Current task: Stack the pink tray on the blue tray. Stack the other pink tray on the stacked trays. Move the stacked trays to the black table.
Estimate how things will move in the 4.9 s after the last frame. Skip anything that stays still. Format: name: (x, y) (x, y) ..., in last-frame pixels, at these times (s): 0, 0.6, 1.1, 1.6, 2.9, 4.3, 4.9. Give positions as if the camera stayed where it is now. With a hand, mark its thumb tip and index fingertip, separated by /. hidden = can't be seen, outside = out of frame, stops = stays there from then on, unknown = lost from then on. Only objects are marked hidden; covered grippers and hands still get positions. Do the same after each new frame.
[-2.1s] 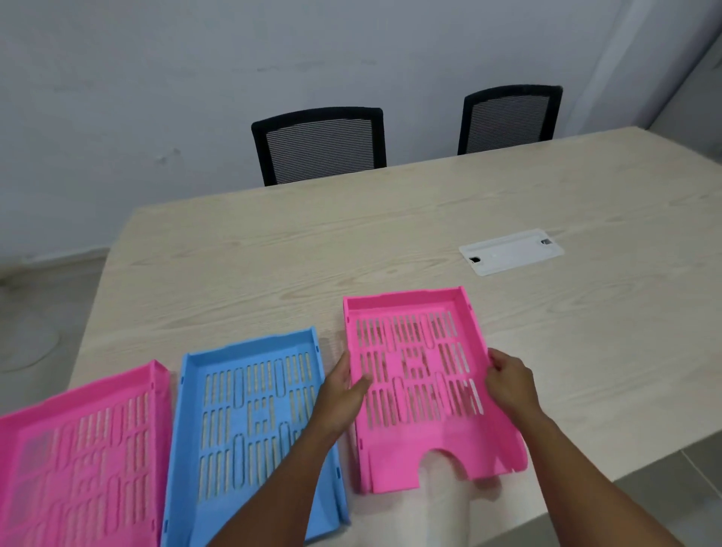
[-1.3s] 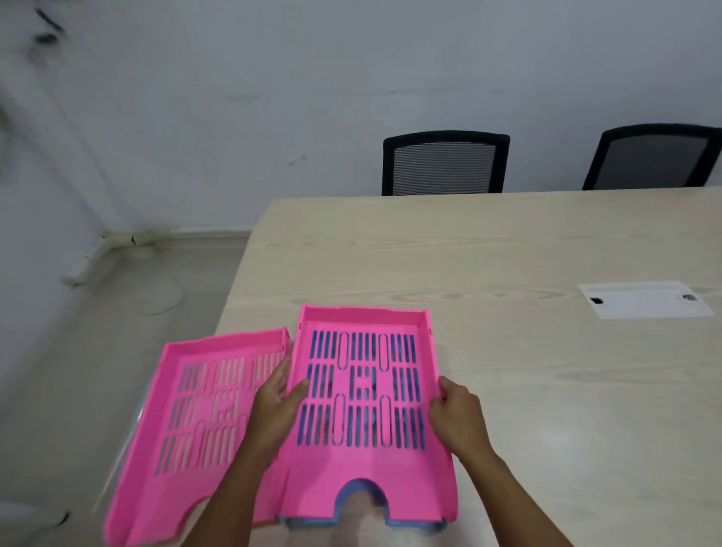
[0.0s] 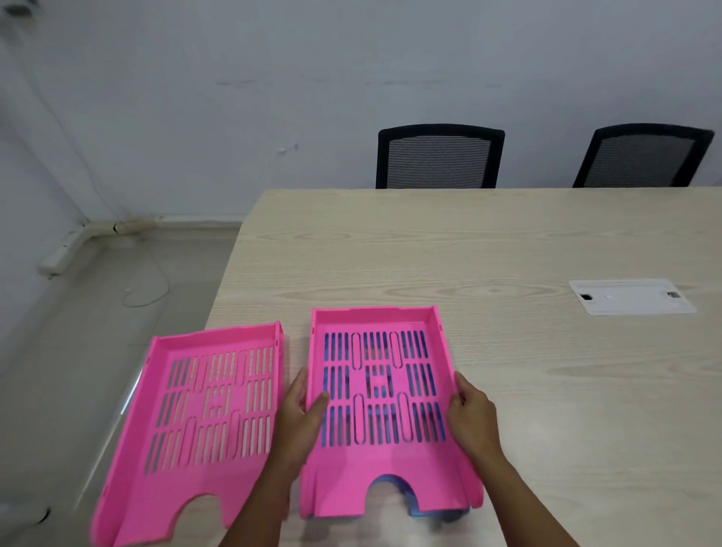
pink slotted paper tray: (381, 404) (389, 402) (389, 402) (389, 402) (389, 402) (245, 483) outside
blue slotted paper tray: (381, 415) (381, 415) (381, 415) (381, 415) (381, 415) (250, 492) outside
pink slotted paper tray: (203, 426) (203, 426) (205, 425) (231, 369) (388, 393) (231, 478) outside
left hand: (327, 394)/(306, 364) (216, 406)/(201, 380) (130, 464)/(132, 446) (145, 412)/(141, 382) (313, 405)/(312, 383) (123, 528)/(166, 509) outside
right hand: (461, 397)/(453, 371) (317, 374)/(324, 345) (254, 424)/(271, 403) (308, 360)/(315, 333) (468, 399)/(456, 374) (303, 408)/(281, 434) outside

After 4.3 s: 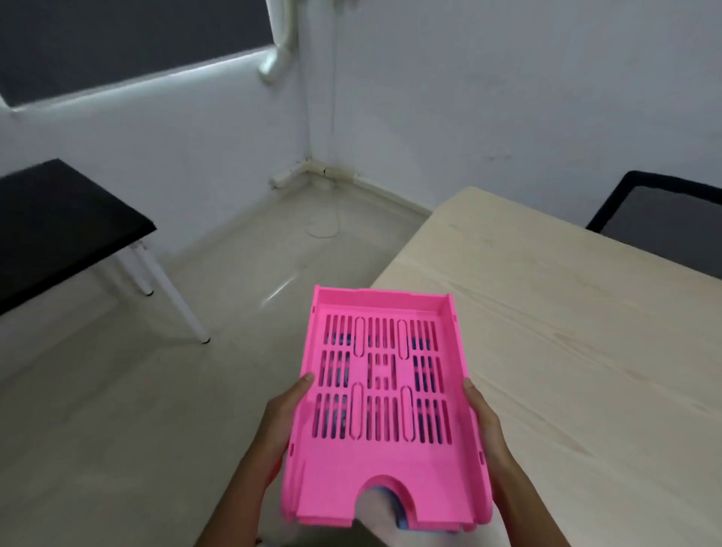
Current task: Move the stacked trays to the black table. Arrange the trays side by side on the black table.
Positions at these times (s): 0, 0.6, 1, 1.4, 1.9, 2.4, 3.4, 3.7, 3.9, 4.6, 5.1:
pink slotted paper tray: (384, 408) (49, 370) outside outside outside outside outside outside outside outside outside
blue slotted paper tray: (384, 417) (66, 379) outside outside outside stops
pink slotted paper tray: (384, 397) (40, 360) outside outside outside outside (47, 210) stops
left hand: (313, 377)/(329, 386) outside outside outside outside outside outside outside outside outside outside
right hand: (460, 384)/(431, 391) (97, 297)/(95, 319) outside outside outside outside (73, 174)/(59, 170) (17, 160)/(24, 154) outside outside outside

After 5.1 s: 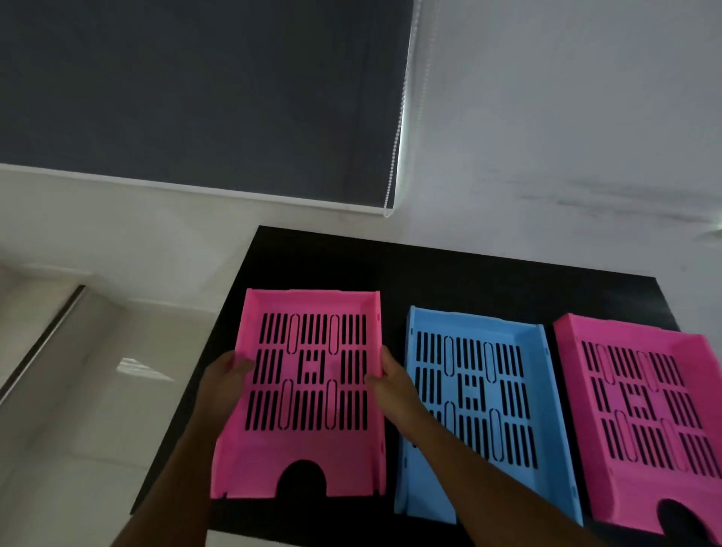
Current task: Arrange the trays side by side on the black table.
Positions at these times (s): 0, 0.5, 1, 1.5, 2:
pink slotted paper tray: (307, 387) (305, 392) (305, 392) (314, 376) (322, 343)
blue slotted paper tray: (479, 412) (479, 412) (482, 420) (487, 401) (483, 358)
pink slotted paper tray: (645, 420) (645, 420) (645, 420) (631, 424) (616, 381)
left hand: (251, 363)/(258, 364) (368, 372)/(335, 343) (418, 414)/(400, 371) (420, 396)/(407, 359) (426, 355)/(412, 322)
right hand: (365, 379)/(363, 343) (480, 359)/(486, 334) (558, 442)/(559, 421) (563, 425)/(557, 408) (557, 377)/(553, 360)

